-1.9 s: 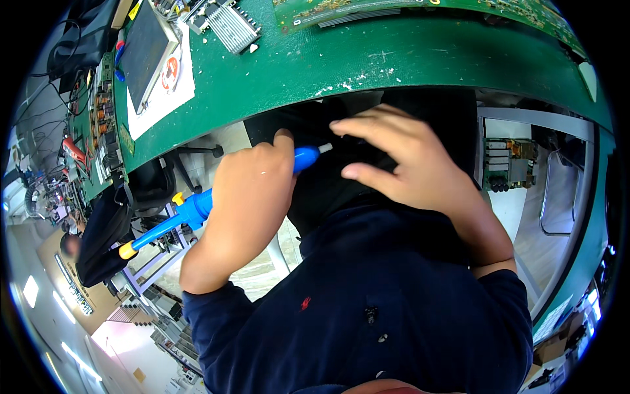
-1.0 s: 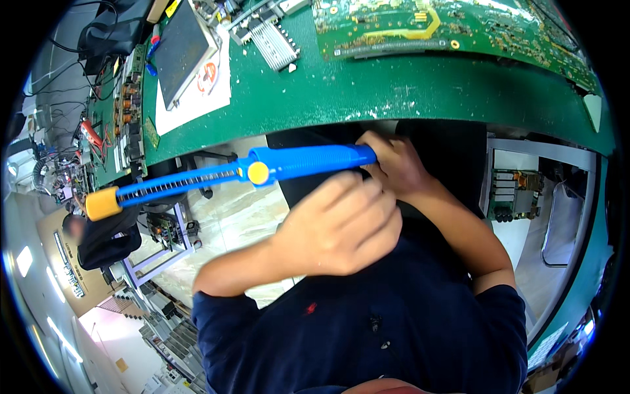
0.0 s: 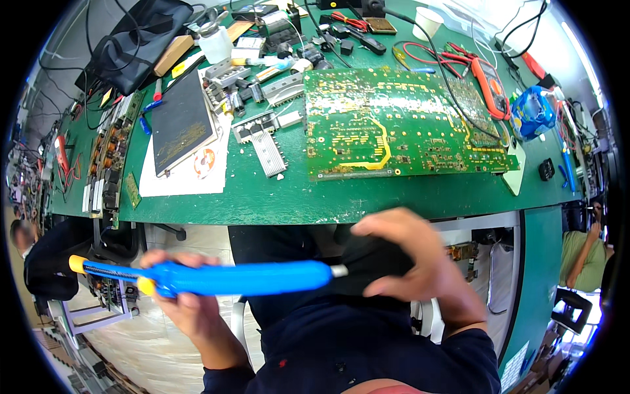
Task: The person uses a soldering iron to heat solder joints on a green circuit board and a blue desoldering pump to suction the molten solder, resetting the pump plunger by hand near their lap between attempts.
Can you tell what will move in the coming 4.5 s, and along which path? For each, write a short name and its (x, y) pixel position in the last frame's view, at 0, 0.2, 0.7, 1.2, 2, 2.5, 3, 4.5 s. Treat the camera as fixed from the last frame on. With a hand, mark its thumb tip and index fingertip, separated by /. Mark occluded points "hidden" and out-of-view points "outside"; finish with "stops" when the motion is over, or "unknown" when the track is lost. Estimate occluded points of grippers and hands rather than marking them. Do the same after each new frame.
blue desoldering pump: (187, 280) (143, 227) (140, 233) (133, 221) (185, 131) (172, 123) stops
black soldering iron: (396, 15) (396, 15) (396, 15) (412, 9) (464, 44) (433, 42) (433, 57) (427, 70)
thin silver solder wire: hidden hidden hidden hidden hidden (299, 37) (299, 37) (342, 77)
left hand: (184, 297)/(155, 246) (127, 250)/(119, 222) (121, 253)/(125, 223) (133, 233)/(115, 217) (176, 144)/(198, 119) (163, 150)/(179, 115) (284, 117)/(282, 83) (330, 89)/(339, 81)
right hand: (365, 279)/(366, 214) (430, 71)/(407, 60) (393, 5)/(398, 10) (428, 4)/(421, 5) (508, 47)/(482, 35) (457, 32)/(446, 34) (454, 37)/(438, 44) (449, 49)/(437, 56)

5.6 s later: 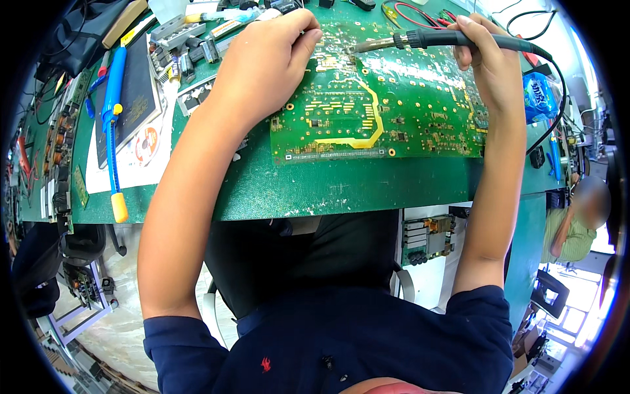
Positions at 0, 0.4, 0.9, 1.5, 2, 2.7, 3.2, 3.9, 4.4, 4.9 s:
black soldering iron: (443, 38) (436, 37) (433, 38) (432, 32) (433, 33) (433, 35) (433, 35) (433, 35) (425, 37) (424, 38)
thin silver solder wire: (329, 33) (325, 35) (314, 37) (318, 34) (326, 35) (329, 38) (330, 39) (330, 38) (252, 13) outside
left hand: (314, 35)/(306, 33) (316, 36)/(308, 34) (305, 37)/(297, 38) (306, 37)/(302, 39) (316, 34)/(313, 35) (313, 37)/(312, 36) (322, 36)/(320, 35) (312, 38)/(311, 36) (235, 46)/(229, 41) (104, 107)/(108, 81)

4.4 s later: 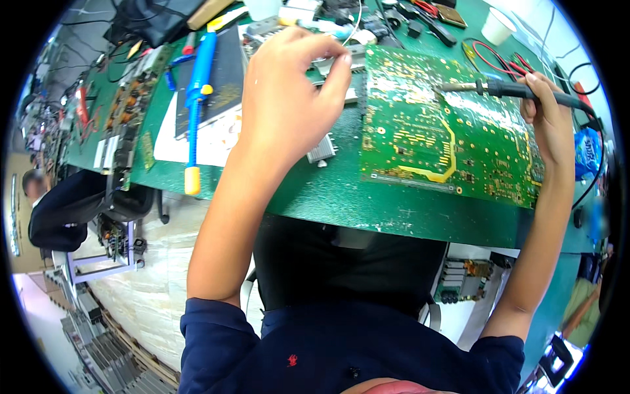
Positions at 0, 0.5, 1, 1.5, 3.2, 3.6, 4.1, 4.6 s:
blue desoldering pump: (196, 87) (202, 83) (204, 85) (106, 81) (349, 57) (330, 55) (358, 73) (342, 66)
thin silver solder wire: (354, 30) (365, 0) (365, 0) (365, 0) hidden hidden hidden hidden
left hand: (346, 62)/(341, 55) (198, 80)/(205, 57) (182, 107)/(217, 79) (78, 91)/(91, 53) (398, 52)/outside (381, 33)/(353, 12) (375, 86)/(355, 5) (345, 43)/(353, 14)

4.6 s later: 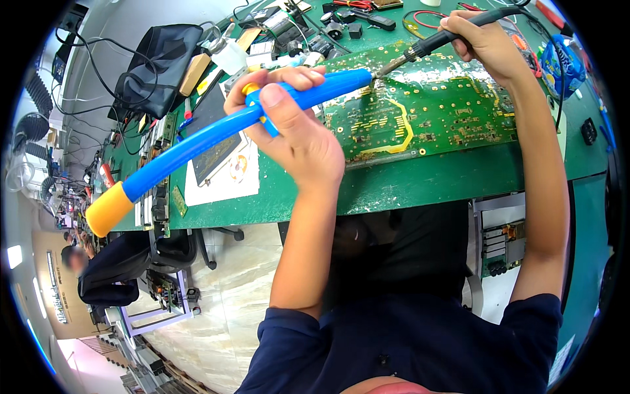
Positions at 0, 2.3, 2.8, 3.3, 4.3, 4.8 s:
blue desoldering pump: (271, 102) (258, 275) (258, 267) (223, 280) (280, 280) (333, 250)
black soldering iron: (436, 40) hidden hidden hidden (465, 34) (443, 123)
left hand: (242, 101)/(255, 71) (273, 263)/(273, 261) (274, 261)/(276, 258) (231, 282)/(234, 274) (293, 286)/(285, 265) (346, 238)/(337, 227)

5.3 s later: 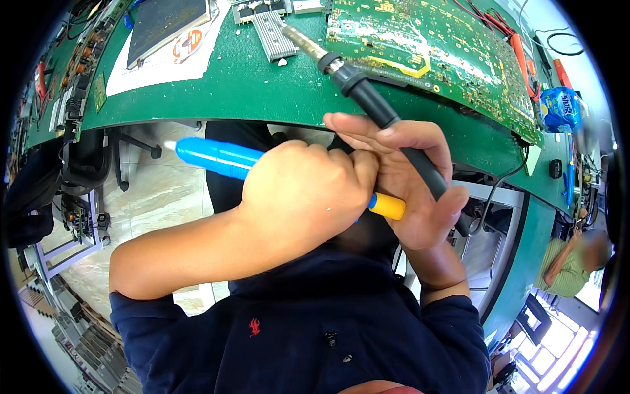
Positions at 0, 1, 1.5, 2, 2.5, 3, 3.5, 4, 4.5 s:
blue desoldering pump: (290, 175) (302, 157) (296, 151) (333, 160) (364, 162) (358, 152) (229, 155) (38, 132) (101, 30)
black soldering iron: (374, 103) (409, 117) (397, 109) (427, 116) (447, 116) (450, 120) (519, 50) outside (481, 2)
left hand: (341, 178)/(346, 165) (373, 204)/(361, 200) (372, 197)/(364, 191) (391, 197)/(379, 198) (404, 201)/(391, 198) (398, 197)/(386, 194) (235, 155)/(241, 126) unknown
right hand: (488, 204)/(375, 121) (489, 212)/(419, 181) (480, 202)/(408, 168) (502, 210)/(437, 175) (511, 209)/(457, 177) (513, 208)/(463, 177) (566, 104)/(538, 58) outside outside

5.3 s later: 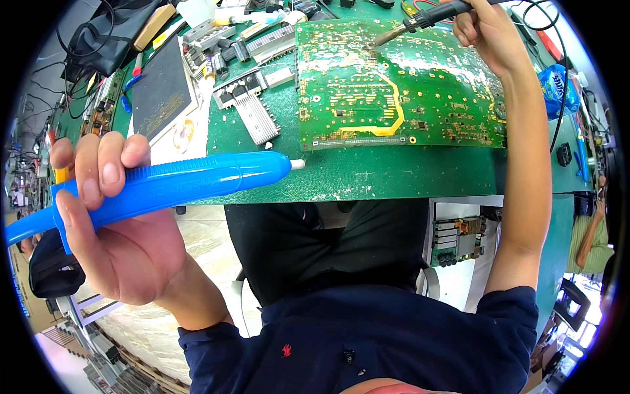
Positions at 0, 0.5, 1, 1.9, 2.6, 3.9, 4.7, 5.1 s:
blue desoldering pump: (116, 200) (116, 204) (113, 182) (182, 41) (238, 29) (257, 38) (267, 36) (260, 45)
black soldering iron: (438, 14) (437, 14) (438, 15) (437, 19) (427, 22) (418, 22) (411, 25) (407, 26)
left hand: (64, 208)/(60, 160) (66, 209)/(65, 160) (43, 208)/(73, 131) (115, 38)/(157, 19) (213, 4)/(227, 1) outside outside outside/(272, 13)

